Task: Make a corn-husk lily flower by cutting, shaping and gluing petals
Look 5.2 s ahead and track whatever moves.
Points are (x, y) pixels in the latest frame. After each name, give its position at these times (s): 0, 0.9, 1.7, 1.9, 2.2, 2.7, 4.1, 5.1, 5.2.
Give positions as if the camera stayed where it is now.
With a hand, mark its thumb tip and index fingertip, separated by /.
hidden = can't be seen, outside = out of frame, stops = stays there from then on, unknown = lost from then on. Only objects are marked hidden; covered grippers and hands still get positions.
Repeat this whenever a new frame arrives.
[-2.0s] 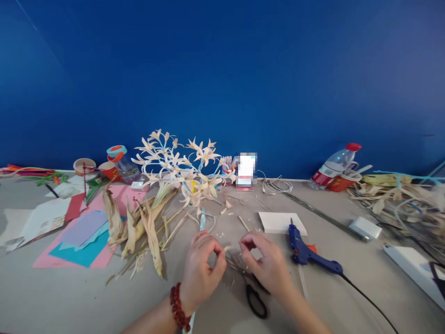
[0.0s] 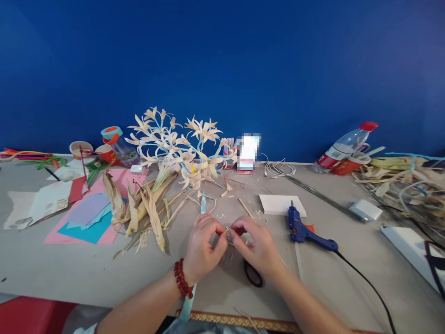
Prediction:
small corn-husk petal: (227, 231) (228, 231) (231, 230) (230, 231) (228, 232) (231, 232) (229, 228) (231, 240) (231, 241)
left hand: (223, 231)/(224, 239) (223, 234)/(227, 238) (223, 228)/(224, 229) (216, 224)/(218, 232) (223, 228)/(223, 236) (223, 232)/(225, 239) (220, 229)/(226, 218) (224, 237)/(233, 238) (225, 239)/(235, 239)
right hand: (234, 233)/(232, 233) (232, 236)/(232, 241) (239, 230)/(238, 235) (240, 228)/(240, 234) (235, 232)/(235, 236) (240, 228)/(238, 233) (233, 233)/(235, 237) (233, 238)/(234, 242) (233, 240)/(234, 243)

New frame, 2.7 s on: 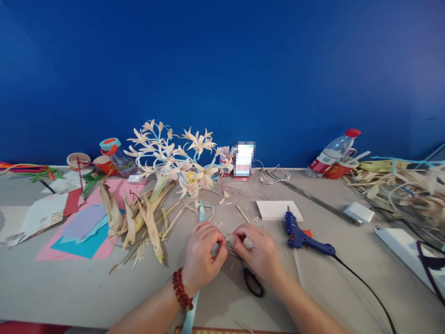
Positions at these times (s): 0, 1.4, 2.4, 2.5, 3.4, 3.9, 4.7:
small corn-husk petal: (229, 240) (227, 236) (229, 249) (229, 250) (230, 246) stops
left hand: (221, 240)/(223, 248) (217, 238)/(224, 226) (222, 245)/(231, 246) (223, 247)/(232, 247) (219, 247)/(230, 246) (221, 248)/(231, 248) (214, 242)/(223, 237)
right hand: (238, 236)/(236, 241) (231, 241)/(233, 245) (231, 246)/(232, 250) stops

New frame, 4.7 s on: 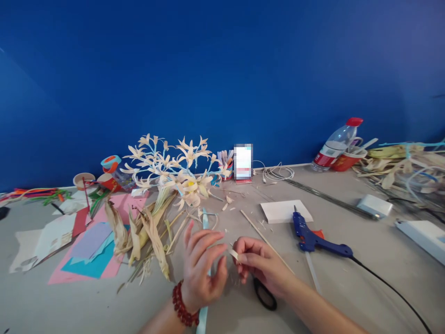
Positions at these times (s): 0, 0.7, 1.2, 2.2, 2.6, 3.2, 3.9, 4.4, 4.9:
small corn-husk petal: (234, 254) (232, 257) (234, 259) (235, 257) (223, 238) (230, 199) hidden hidden hidden
left hand: (217, 253)/(226, 248) (223, 254)/(232, 251) (223, 254)/(234, 256) (226, 255)/(236, 256) (215, 238)/(222, 236) (225, 198)/(227, 202) (183, 253)/(187, 251) (197, 262)/(194, 273) (169, 237)/(170, 241)
right hand: (237, 257)/(241, 260) (236, 260)/(240, 262) (238, 262)/(242, 263) (235, 262)/(240, 261) (237, 262)/(242, 266) (231, 269)/(238, 272) (244, 233)/(248, 243) (248, 261)/(238, 258) (244, 254)/(239, 251)

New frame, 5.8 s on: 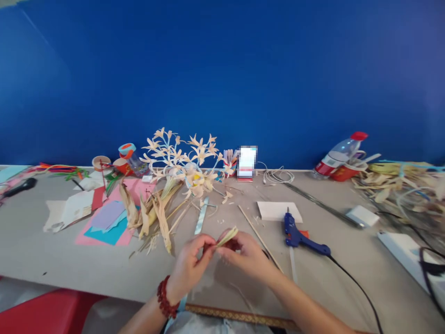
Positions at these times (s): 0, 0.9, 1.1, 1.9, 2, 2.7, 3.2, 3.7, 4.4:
long thin corn-husk strip: (227, 238) (233, 241) (231, 243) (229, 244) (229, 244) (294, 242) (247, 260) (235, 249) (243, 255)
pale yellow corn-husk piece: (226, 238) (230, 240) (228, 242) (226, 243) (227, 243) (182, 227) (180, 218) stops
left hand: (214, 247)/(216, 250) (229, 240)/(226, 246) (227, 239)/(225, 246) (226, 247)/(224, 251) (226, 247)/(224, 251) (181, 222)/(182, 223) (226, 240)/(231, 236) (236, 239)/(233, 242) (226, 243)/(229, 248)
right hand: (218, 250)/(220, 251) (229, 244)/(238, 254) (229, 246)/(235, 257) (231, 249)/(234, 256) (232, 248)/(236, 257) (299, 232)/(306, 246) (244, 252)/(253, 263) (237, 247)/(242, 258) (239, 252)/(244, 260)

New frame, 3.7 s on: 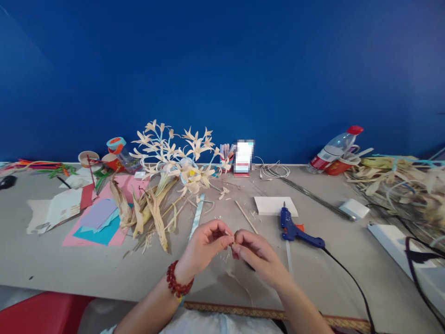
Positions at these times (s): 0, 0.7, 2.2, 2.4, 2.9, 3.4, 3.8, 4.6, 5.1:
long thin corn-husk strip: (233, 247) (242, 252) (228, 245) (234, 248) (230, 238) (238, 245) (243, 245) (229, 240) (231, 242)
left hand: (234, 237)/(231, 239) (224, 241)/(227, 246) (194, 227)/(198, 231) (195, 228)/(199, 233) (218, 237)/(225, 240) (221, 240)/(230, 238) (221, 241)/(231, 240) (226, 236)/(223, 239) (231, 240)/(229, 241)
right hand: (235, 244)/(240, 255) (237, 249)/(242, 257) (255, 258)/(262, 270) (273, 268)/(283, 285) (235, 246)/(229, 236) (238, 240)/(242, 247) (245, 241)/(244, 245) (232, 244)/(228, 236) (231, 243)/(235, 249)

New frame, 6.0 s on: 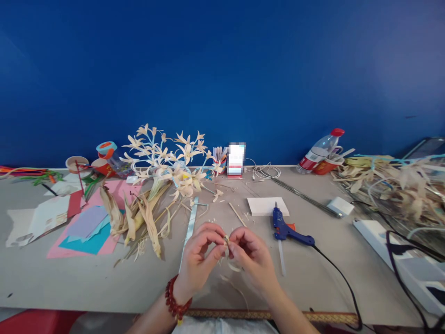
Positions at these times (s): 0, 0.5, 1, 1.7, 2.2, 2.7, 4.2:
long thin corn-husk strip: (227, 243) (223, 241) (222, 244) (226, 249) (226, 247) (229, 256) (227, 252)
left hand: (223, 245)/(225, 246) (223, 243)/(222, 240) (222, 245)/(222, 243) (221, 247)/(221, 249) (223, 245)/(220, 250) (225, 249)/(221, 254) (223, 256)/(232, 247)
right hand: (227, 241)/(231, 248) (225, 243)/(224, 250) (224, 246)/(225, 252) (227, 244)/(229, 252) (224, 251)/(222, 244) (229, 257)/(229, 260) (229, 248)/(229, 254)

